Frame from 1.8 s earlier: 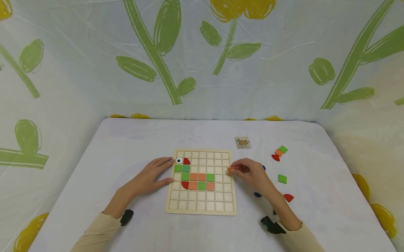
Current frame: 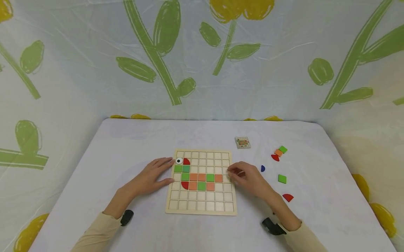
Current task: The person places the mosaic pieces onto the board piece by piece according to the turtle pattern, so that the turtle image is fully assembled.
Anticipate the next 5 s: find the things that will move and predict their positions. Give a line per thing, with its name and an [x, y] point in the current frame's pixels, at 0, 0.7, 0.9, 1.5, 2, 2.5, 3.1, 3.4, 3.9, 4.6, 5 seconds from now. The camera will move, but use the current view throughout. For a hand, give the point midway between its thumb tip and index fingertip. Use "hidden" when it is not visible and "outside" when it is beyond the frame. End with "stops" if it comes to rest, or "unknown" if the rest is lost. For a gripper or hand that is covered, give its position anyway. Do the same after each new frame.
green square tile: [282, 178] [282, 178] [282, 178] [282, 178] [282, 178] [282, 179] [275, 175] [271, 173] [259, 173] [239, 175] [227, 179]
right hand: [230, 174] [249, 170] [255, 169] [275, 167] [282, 175] [282, 181] [278, 175] [273, 174] [261, 174] [241, 176] [229, 179]

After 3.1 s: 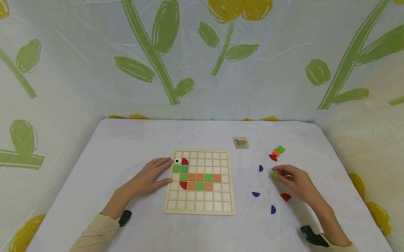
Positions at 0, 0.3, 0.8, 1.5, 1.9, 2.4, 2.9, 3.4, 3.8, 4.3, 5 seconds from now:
green square tile: [273, 174] [270, 173] [257, 172] [237, 174] [225, 179] [218, 183] [216, 186] stops
right hand: [276, 175] [271, 174] [259, 174] [239, 176] [227, 179] [219, 183] [218, 188] [219, 187] [223, 179] [234, 170] [252, 157]

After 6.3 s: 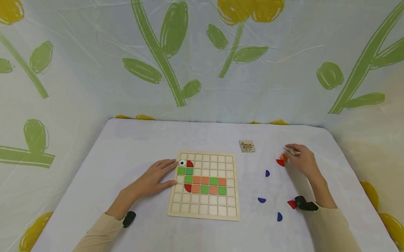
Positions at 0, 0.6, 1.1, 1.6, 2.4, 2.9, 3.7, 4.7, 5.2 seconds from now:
green square tile: [288, 153] [287, 154] [286, 155] [280, 154] [260, 155] [244, 156] [219, 160] [205, 172] [205, 172]
right hand: [288, 151] [288, 153] [289, 153] [283, 154] [262, 155] [246, 156] [220, 161] [206, 173] [206, 173]

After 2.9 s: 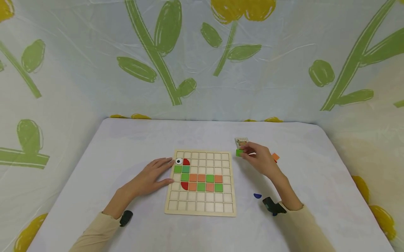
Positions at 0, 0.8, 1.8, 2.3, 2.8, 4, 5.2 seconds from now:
green square tile: [239, 153] [215, 158] [201, 170] stops
right hand: [242, 153] [216, 158] [202, 171] [202, 171] [207, 168] [247, 157] [277, 156]

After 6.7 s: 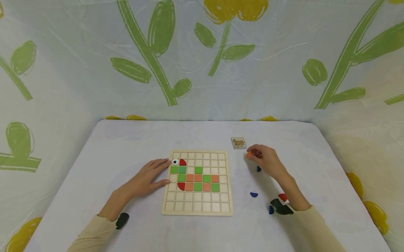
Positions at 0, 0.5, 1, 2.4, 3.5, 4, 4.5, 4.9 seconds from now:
orange square tile: [249, 155] [234, 158] [220, 163] [206, 170] stops
right hand: [249, 155] [234, 158] [220, 162] [208, 170] [226, 163] [245, 160] [262, 160] [267, 162]

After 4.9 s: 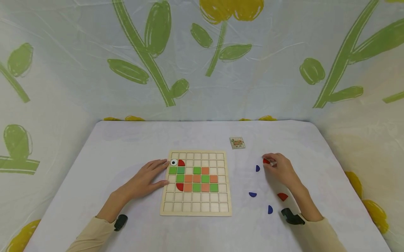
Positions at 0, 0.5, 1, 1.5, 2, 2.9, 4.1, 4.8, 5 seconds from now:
red quarter-circle tile: [266, 161] [266, 162] [262, 159] [250, 154] [235, 154] [206, 160] [187, 170] stops
right hand: [265, 162] [265, 163] [262, 161] [251, 156] [235, 157] [207, 160] [188, 169] stops

